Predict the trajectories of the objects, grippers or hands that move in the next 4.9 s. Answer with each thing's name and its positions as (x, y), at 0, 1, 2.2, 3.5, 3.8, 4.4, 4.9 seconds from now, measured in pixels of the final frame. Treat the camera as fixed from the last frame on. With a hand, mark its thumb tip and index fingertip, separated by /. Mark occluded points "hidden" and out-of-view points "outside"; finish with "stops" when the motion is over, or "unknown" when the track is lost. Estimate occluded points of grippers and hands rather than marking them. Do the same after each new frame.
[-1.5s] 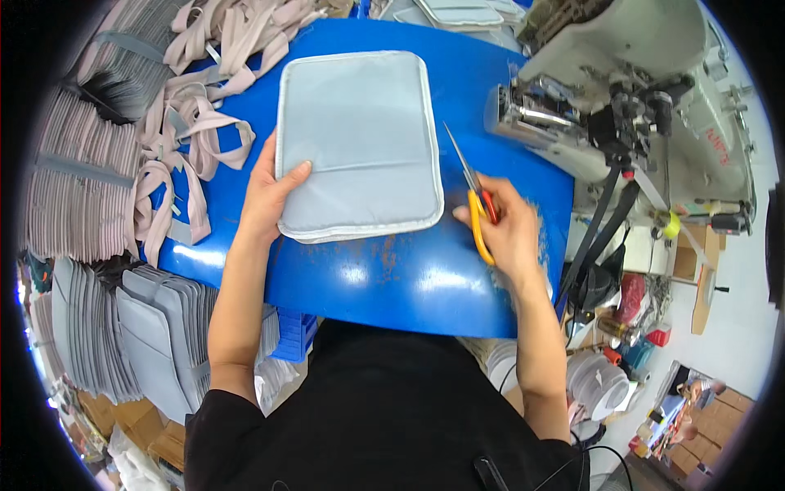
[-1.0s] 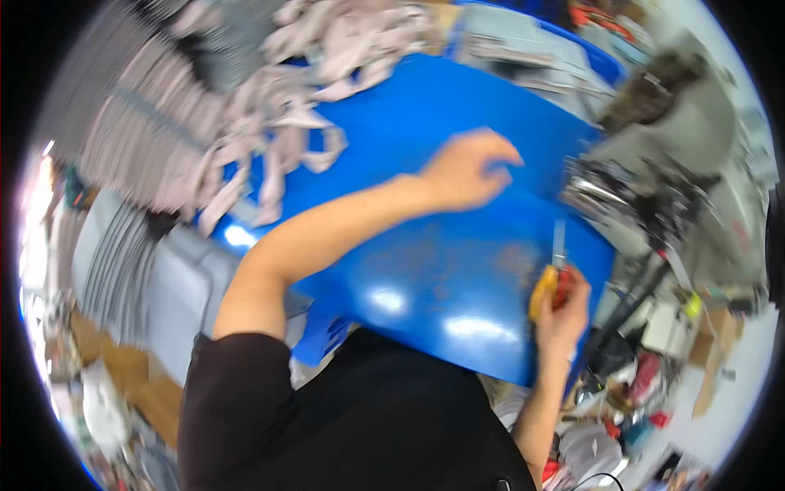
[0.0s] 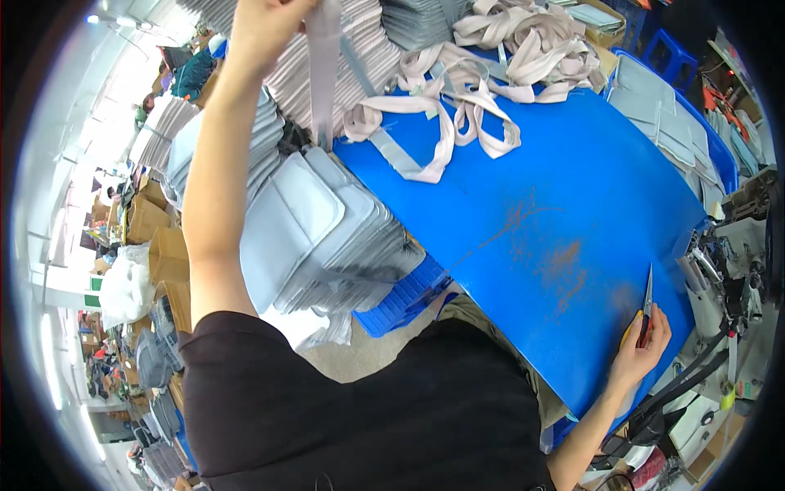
pink fabric zipper strip loop: (323, 68) (621, 178) (566, 241) (619, 278) (619, 274) (654, 264) hidden
gray mesh-pocket panel with pink back: hidden hidden (596, 184) (574, 310) (575, 308) (608, 288) (636, 263)
left hand: outside (624, 29)/(620, 26) (559, 260)/(579, 226) (610, 241)/(609, 235) (618, 239)/(612, 232) (660, 215)/(656, 204) (692, 199)/(692, 199)
right hand: (640, 320)/(656, 305) (570, 253)/(513, 249) (583, 231)/(571, 209) (604, 322)/(605, 317) (602, 323)/(602, 315) (633, 308)/(626, 308) (677, 274)/(668, 273)

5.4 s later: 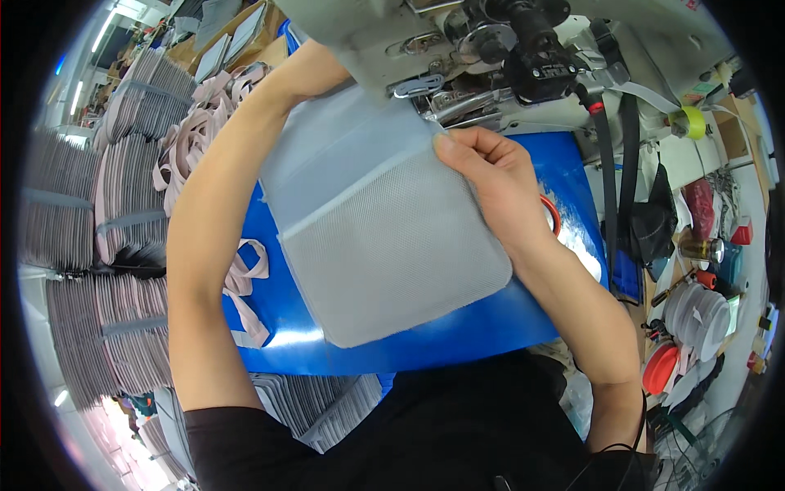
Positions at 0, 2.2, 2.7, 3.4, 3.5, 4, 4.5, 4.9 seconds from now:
pink fabric zipper strip loop: hidden (315, 155) (478, 275) (437, 204) (437, 207) (440, 143) (453, 185) (478, 213)
gray mesh-pocket panel with pink back: (380, 215) (412, 244) (363, 200) (324, 107) (323, 107) (326, 210) (406, 238) (382, 206)
left hand: (379, 72)/(388, 51) (446, 192)/(438, 135) (370, 281)/(425, 236) (329, 168)/(384, 132) (332, 171)/(384, 134) (419, 215)/(424, 162) (425, 335)/(456, 294) (388, 306)/(452, 261)
right hand: (439, 142)/(432, 150) (436, 156)/(419, 145) (470, 227)/(453, 185) (435, 152)/(427, 142) (434, 152)/(426, 142) (436, 152)/(429, 139) (449, 192)/(431, 166) (466, 210)/(445, 187)

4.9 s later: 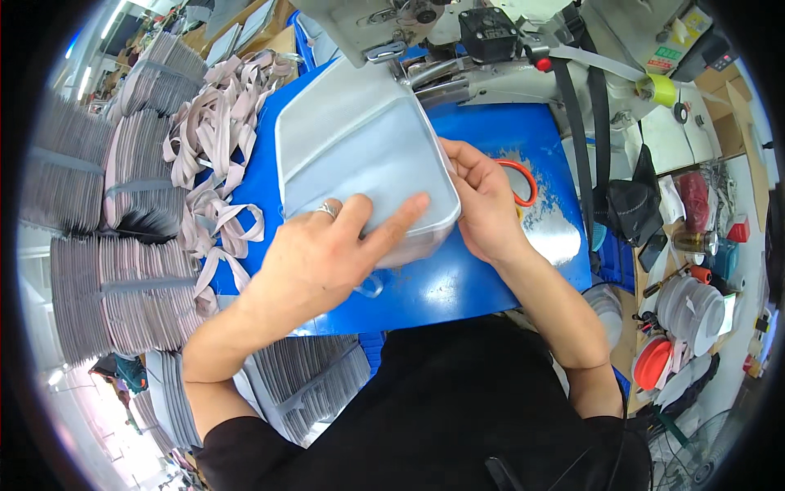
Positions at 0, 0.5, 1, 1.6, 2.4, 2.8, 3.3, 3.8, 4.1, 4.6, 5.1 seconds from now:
pink fabric zipper strip loop: (446, 162) (402, 184) (422, 187) (425, 194) (427, 147) (437, 194) (405, 126) (378, 140) (385, 139) (407, 97) (488, 263)
gray mesh-pocket panel with pink back: (362, 153) (365, 97) (325, 120) (374, 159) (362, 148) (348, 146) (323, 98) (352, 105) (327, 166) (334, 181) (410, 214)
left hand: (363, 244)/(420, 199) (336, 141)/(389, 114) (371, 135)/(387, 104) (381, 222)/(404, 174) (393, 216)/(417, 179) (411, 205)/(436, 173) (389, 129)/(407, 94) (347, 135)/(389, 99) (350, 123)/(388, 97) (371, 127)/(387, 92) (417, 121)/(410, 103)
right hand: (437, 161)/(420, 144) (413, 123)/(405, 105) (413, 115)/(407, 105) (437, 214)/(425, 173) (432, 155)/(435, 125) (438, 190)/(425, 176) (413, 112)/(403, 108) (391, 116)/(401, 106) (406, 120)/(406, 110) (406, 105)/(407, 106) (417, 108)/(409, 107)

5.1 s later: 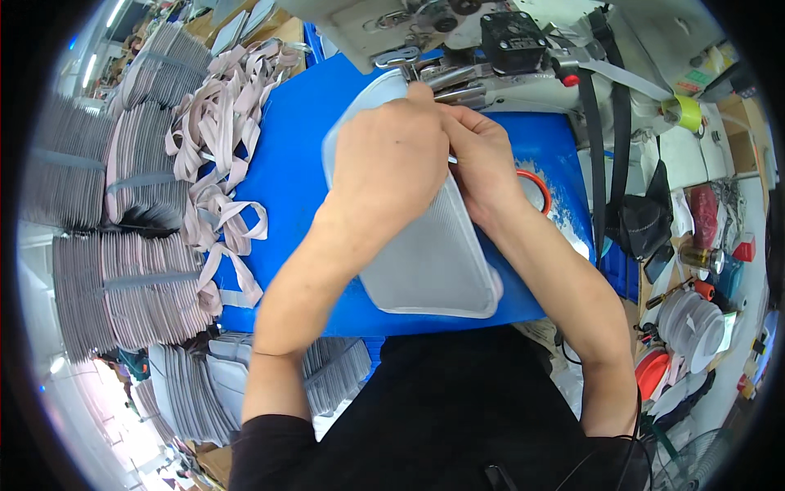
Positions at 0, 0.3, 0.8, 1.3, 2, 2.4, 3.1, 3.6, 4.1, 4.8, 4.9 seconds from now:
scissors with red and yellow handles: (530, 189) (530, 189) (530, 189) (530, 189) (530, 189) (530, 189) (530, 189) (530, 189) (431, 208) (509, 172) (505, 170)
pink fabric zipper strip loop: (494, 282) hidden hidden hidden hidden (400, 213) (373, 185) (347, 258) (350, 266) (406, 309) (387, 315)
gray mesh-pocket panel with pink back: (417, 227) (408, 198) (399, 195) (378, 188) (370, 188) (349, 143) (345, 115) (309, 187) (308, 201) (386, 248) (378, 261)
left hand: (428, 130)/(421, 108) (395, 162)/(409, 122) (397, 137)/(412, 105) (302, 201)/(287, 167) (291, 191)/(281, 155) (273, 129)/(266, 97) (268, 113)/(285, 106) (261, 222)/(272, 210) (253, 231)/(265, 215) (344, 323)/(343, 302) (272, 335)/(268, 320)
right hand: (428, 114)/(420, 111) (438, 159)/(429, 142) (436, 121)/(419, 114) (545, 82)/(519, 95) (450, 180)/(430, 157) (437, 131)/(419, 114) unknown

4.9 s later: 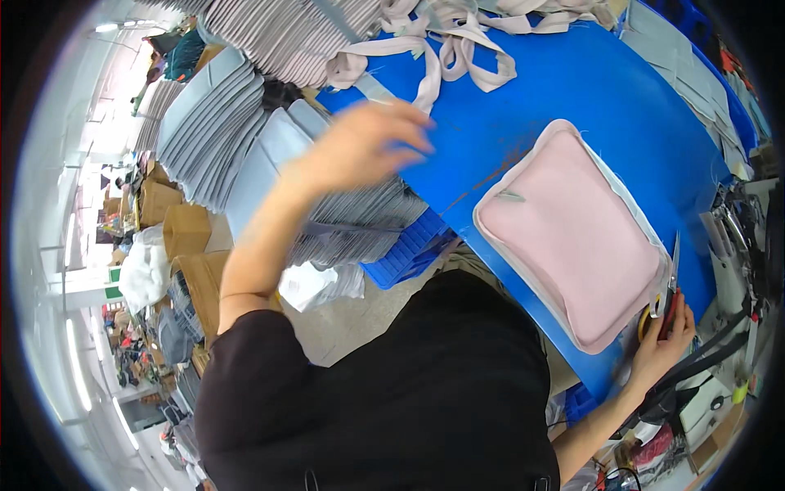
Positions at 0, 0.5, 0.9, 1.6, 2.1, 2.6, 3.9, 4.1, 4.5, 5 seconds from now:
scissors with red and yellow handles: (672, 287) (684, 321) stops
pink fabric zipper strip loop: (527, 276) (527, 276) (527, 276) (527, 276) (609, 332) (601, 379) (603, 337) (601, 334) (573, 318) (580, 301)
gray mesh-pocket panel with pink back: (573, 233) (573, 233) (573, 233) (573, 233) (610, 162) (615, 234) (596, 335) (593, 332) (563, 313) (565, 295)
plain gray fabric panel: (264, 172) (299, 174) (523, 281) (563, 295) (581, 233) (584, 297) (678, 229) (677, 227) (665, 217) (667, 208)
left hand: (407, 167)/(425, 153) (282, 172)/(298, 129) (507, 321)/(560, 305) (565, 178)/(532, 176) (583, 132)/(578, 130) (575, 215)/(571, 192) (700, 145)/(698, 132) (706, 151)/(699, 133) (705, 155)/(701, 140) (710, 151)/(723, 150)
right hand: (665, 318)/(684, 295) (641, 296)/(650, 272) (598, 269)/(592, 238) (615, 268)/(622, 285) (633, 214)/(636, 214) (641, 300)/(653, 305) (681, 267)/(680, 273) (679, 266)/(677, 260) (682, 257)/(672, 253) (700, 250)/(685, 242)

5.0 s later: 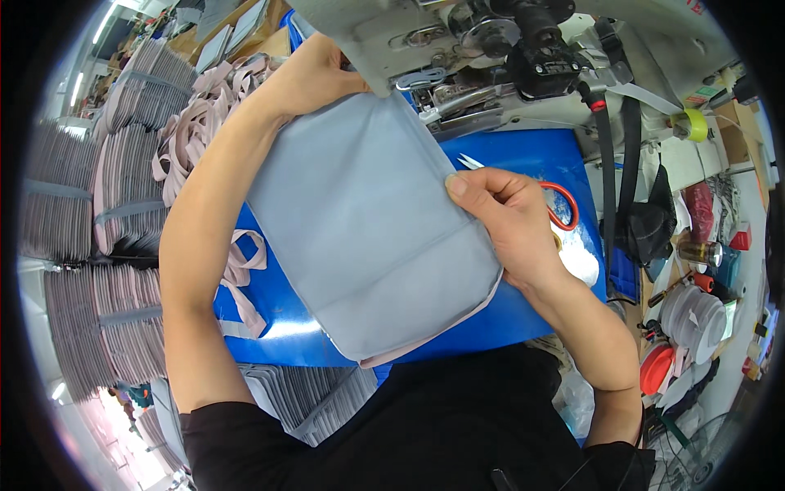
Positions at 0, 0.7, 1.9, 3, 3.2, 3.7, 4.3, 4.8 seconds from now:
pink fabric zipper strip loop: (423, 341) (458, 267) hidden (400, 185) (393, 184) (303, 224) (397, 230) (414, 223)
gray mesh-pocket panel with pink back: (411, 349) (424, 283) hidden (376, 192) (378, 176) (337, 196) (369, 211) (385, 222)
plain gray fabric panel: (372, 227) (371, 179) (362, 149) (336, 131) (328, 125) (324, 131) (365, 117) (281, 105)
left hand: (382, 81)/(392, 54) (406, 225)/(409, 167) (440, 211)/(452, 202) (377, 194)/(366, 179) (367, 212)/(359, 209) (444, 242)/(444, 224) (317, 166)/(393, 126) (344, 166)/(400, 125)
right hand: (453, 181)/(441, 190) (449, 150)/(436, 150) (456, 187)/(447, 185) (431, 122)/(428, 130) (426, 123)/(420, 131) (429, 155)/(419, 144) (430, 160)/(420, 141) (429, 146)/(418, 132)

